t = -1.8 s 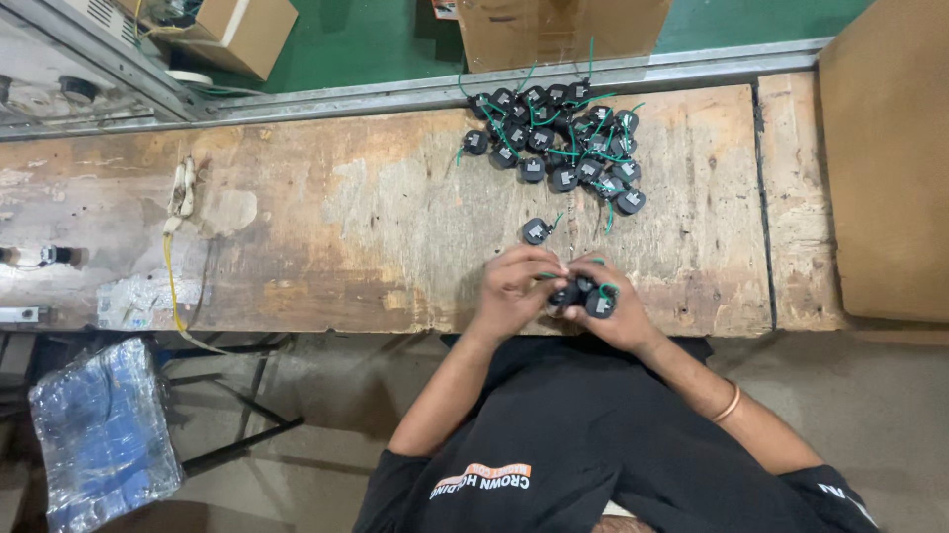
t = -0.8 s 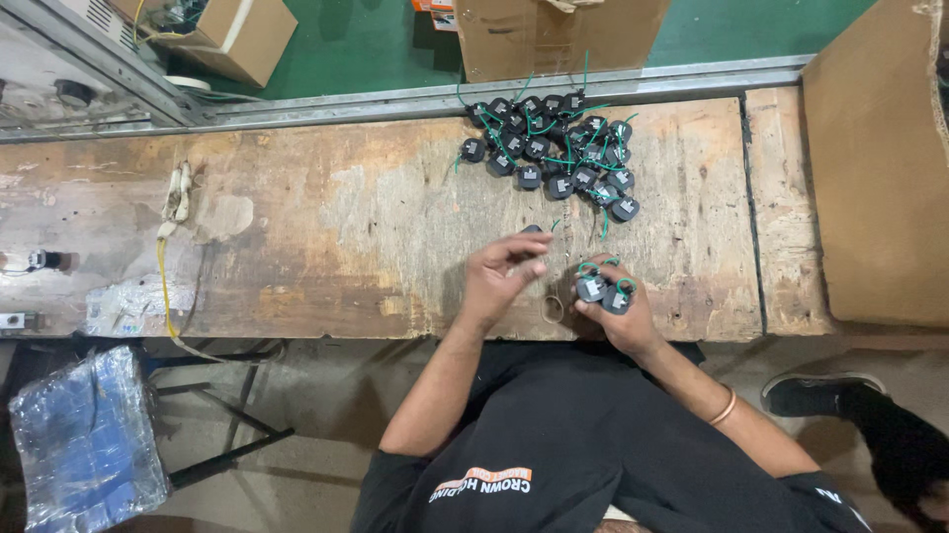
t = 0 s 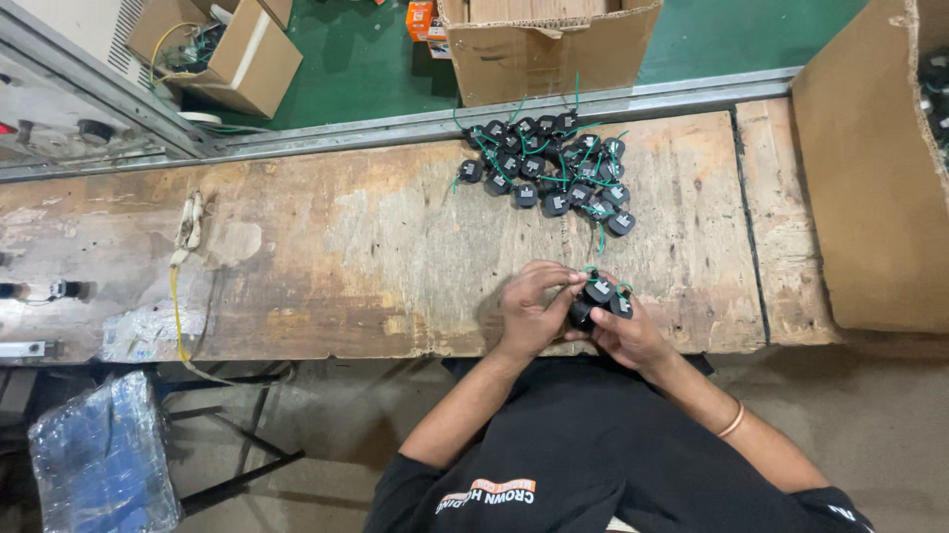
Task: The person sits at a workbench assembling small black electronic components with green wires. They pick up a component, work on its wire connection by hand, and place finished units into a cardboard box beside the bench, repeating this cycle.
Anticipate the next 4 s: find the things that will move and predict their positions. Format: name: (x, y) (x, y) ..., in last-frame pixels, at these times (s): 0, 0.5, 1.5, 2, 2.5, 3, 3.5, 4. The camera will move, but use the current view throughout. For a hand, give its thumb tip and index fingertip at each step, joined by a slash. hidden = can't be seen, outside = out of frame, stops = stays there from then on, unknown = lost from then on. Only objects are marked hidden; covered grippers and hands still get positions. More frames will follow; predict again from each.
black component with green wire: (470, 170) (470, 170) (470, 170) (472, 169) (579, 305) (578, 304) (599, 301) (591, 307)
black component with green wire: (497, 184) (497, 184) (497, 184) (497, 184) (497, 184) (497, 184) (501, 184) (475, 242)
black component with green wire: (525, 194) (525, 194) (525, 194) (525, 194) (525, 194) (525, 194) (525, 194) (513, 212)
left hand: (576, 290)/(577, 281) (573, 301)/(573, 301) (587, 310)/(566, 305) (463, 195)/(462, 175) (573, 285)/(573, 272) (583, 296)/(565, 291) (534, 215)/(516, 178) (490, 240)/(459, 205)
right hand: (596, 311)/(584, 278) (612, 301)/(598, 281) (599, 318)/(591, 290) (602, 305)/(598, 275) (607, 303)/(600, 269) (582, 312)/(603, 273) (622, 302)/(620, 265) (612, 305)/(612, 258)

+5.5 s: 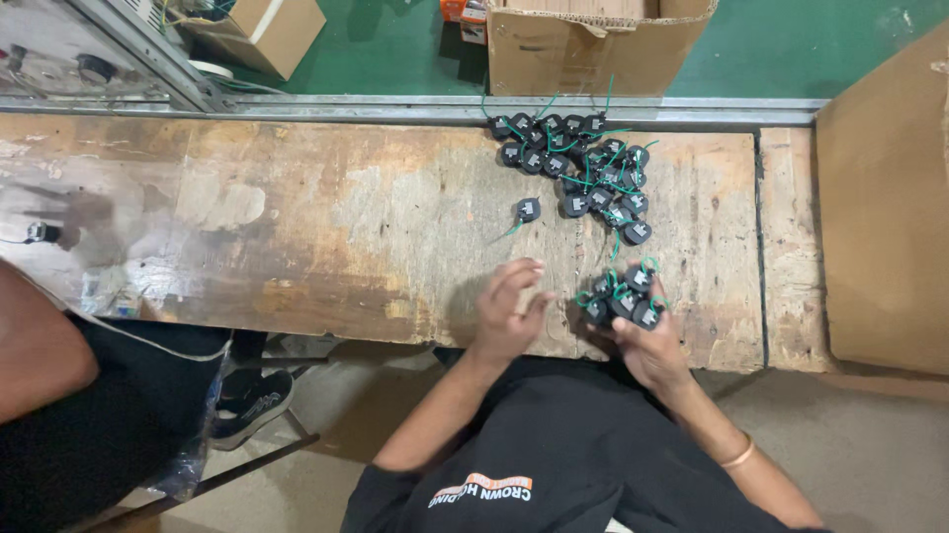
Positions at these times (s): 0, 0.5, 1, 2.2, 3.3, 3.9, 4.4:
black component with green wire: (528, 209) (527, 210) (525, 209) (588, 315) stops
left hand: (556, 292)/(539, 276) (521, 252)/(513, 221) (531, 236)/(528, 219) (572, 318)/(572, 307) (539, 209)/(543, 178) (511, 223)/(507, 208) (591, 309)/(598, 297)

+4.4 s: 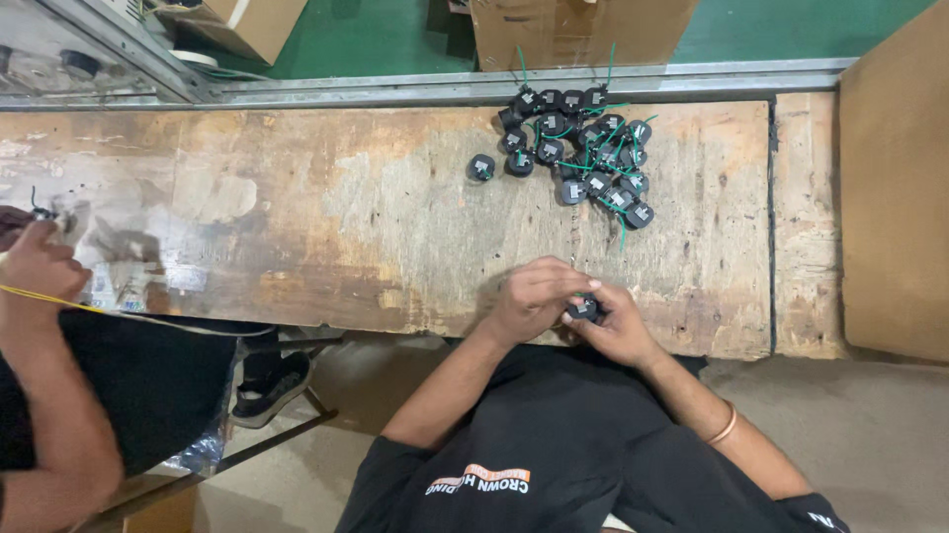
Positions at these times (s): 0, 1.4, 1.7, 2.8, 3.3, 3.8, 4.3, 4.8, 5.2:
black component with green wire: (480, 167) hidden (558, 322) (569, 319) hidden hidden hidden hidden hidden
black component with green wire: hidden hidden hidden (471, 166) (476, 168) (505, 213) (536, 262) (570, 314) (579, 306)
black component with green wire: hidden hidden hidden hidden hidden hidden (474, 158) (474, 158) (512, 224)
left hand: (583, 298)/(589, 286) (571, 286)/(583, 280) (572, 315)/(553, 300) (571, 307)/(567, 299) (477, 174)/(475, 142) (573, 301)/(592, 295) (571, 320)/(575, 303) (573, 307)/(555, 293) (500, 250)/(506, 232)
right hand: (569, 318)/(569, 301) (566, 322)/(574, 282) (559, 325)/(562, 302) (565, 319)/(568, 297) (558, 327)/(577, 310) (563, 321)/(571, 284) (563, 324)/(568, 301) (560, 330)/(567, 299) (572, 331)/(575, 297)

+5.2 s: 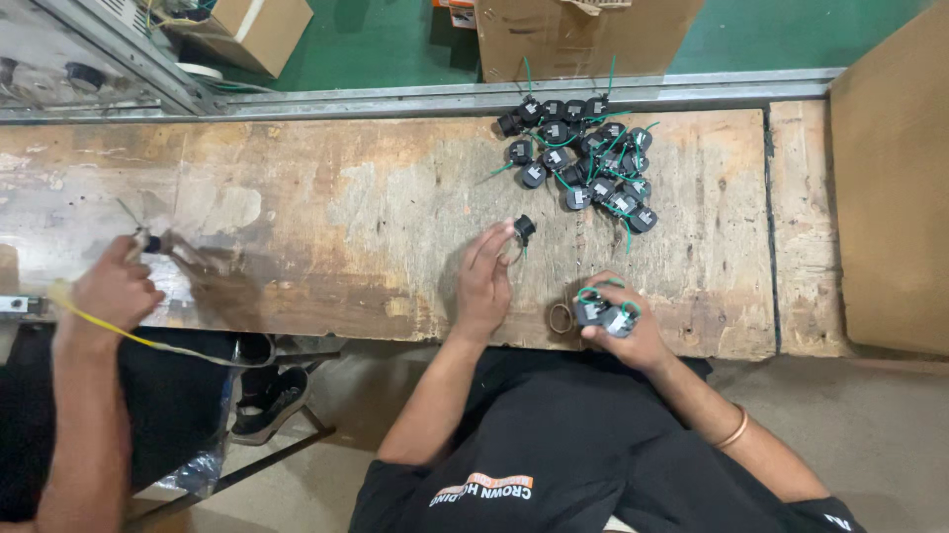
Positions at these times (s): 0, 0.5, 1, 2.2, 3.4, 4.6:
bunch of black components with green wires: (605, 312) (632, 282) (622, 299) (632, 278) (620, 286) (623, 284)
black component with green wire: (523, 228) (515, 244) (601, 312) (614, 276) hidden hidden
black component with green wire: (532, 175) (532, 175) (532, 175) (551, 245) (594, 304) hidden
black component with green wire: hidden hidden hidden (285, 195) (285, 195) (603, 285)
left hand: (510, 255)/(516, 237) (519, 259)/(525, 248) (590, 309)/(600, 293) (556, 238)/(541, 214) (369, 215)/(367, 185) (598, 290)/(609, 279)
right hand: (582, 334)/(584, 301) (654, 291)/(630, 264) (619, 311)/(612, 280) (639, 293)/(635, 256) (626, 298)/(619, 257) (605, 312)/(609, 254)

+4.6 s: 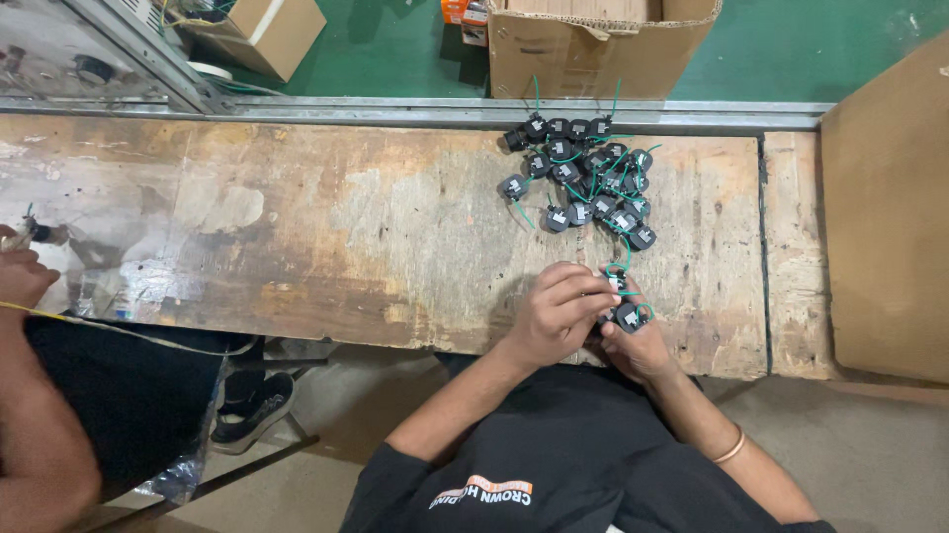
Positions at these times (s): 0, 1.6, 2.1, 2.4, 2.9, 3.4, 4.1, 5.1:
bunch of black components with green wires: (623, 301) (753, 306) hidden hidden hidden hidden hidden hidden
black component with green wire: (513, 187) (513, 187) (513, 187) (513, 187) (513, 187) (490, 221) (581, 319) (587, 324)
left hand: (600, 305)/(612, 295) (519, 285)/(493, 252) (517, 285)/(486, 247) (518, 267)/(498, 230) (494, 229)/(512, 211) (485, 219)/(478, 205) (573, 318)/(564, 307) (505, 188)/(493, 170)
right hand: (604, 328)/(608, 272) (727, 322)/(784, 283) unknown

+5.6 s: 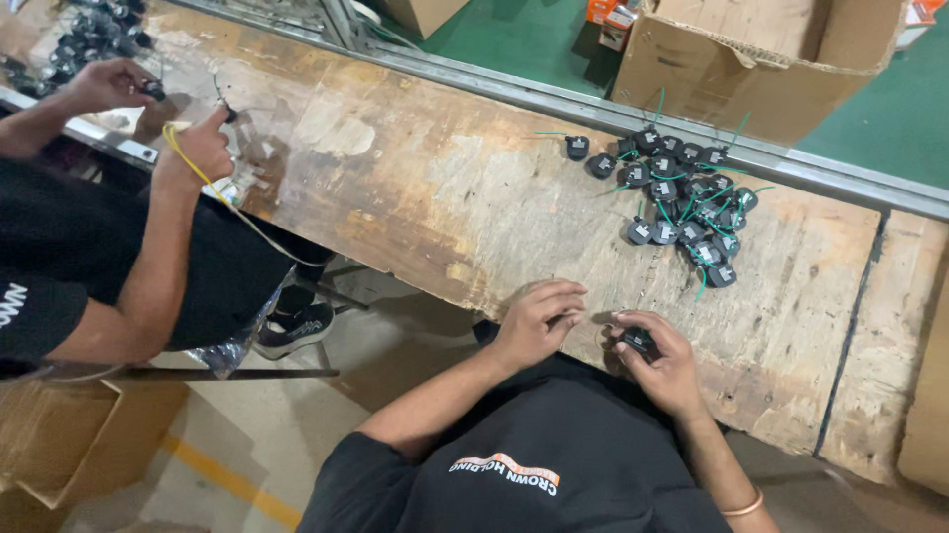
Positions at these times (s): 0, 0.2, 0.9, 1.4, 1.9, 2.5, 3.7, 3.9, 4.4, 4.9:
black component with green wire: (639, 342) (638, 343) (635, 346) (630, 347) (631, 345) (636, 348) (640, 366) (636, 356) (643, 349) (639, 329)
black component with green wire: hidden hidden hidden hidden hidden (473, 112) (473, 112) (473, 112) (593, 199) (606, 307)
black component with green wire: hidden hidden hidden hidden hidden hidden (529, 111) (529, 111) (624, 172) (620, 176)
left hand: (577, 318)/(578, 307) (526, 326)/(526, 315) (518, 341)/(510, 307) (525, 344)/(503, 315) (548, 395)/(550, 374) (756, 496)/(756, 475) (491, 202)/(467, 175) (479, 148)/(444, 92) (599, 218)/(614, 182) (619, 328)/(609, 303)
right hand: (619, 346)/(621, 320) (620, 345)/(621, 319) (616, 348)/(616, 327) (613, 350)/(611, 330) (615, 346)/(613, 328) (621, 350)/(619, 332) (622, 367)/(620, 349) (619, 361)/(618, 341) (628, 355)/(624, 336) (617, 346)/(638, 301)

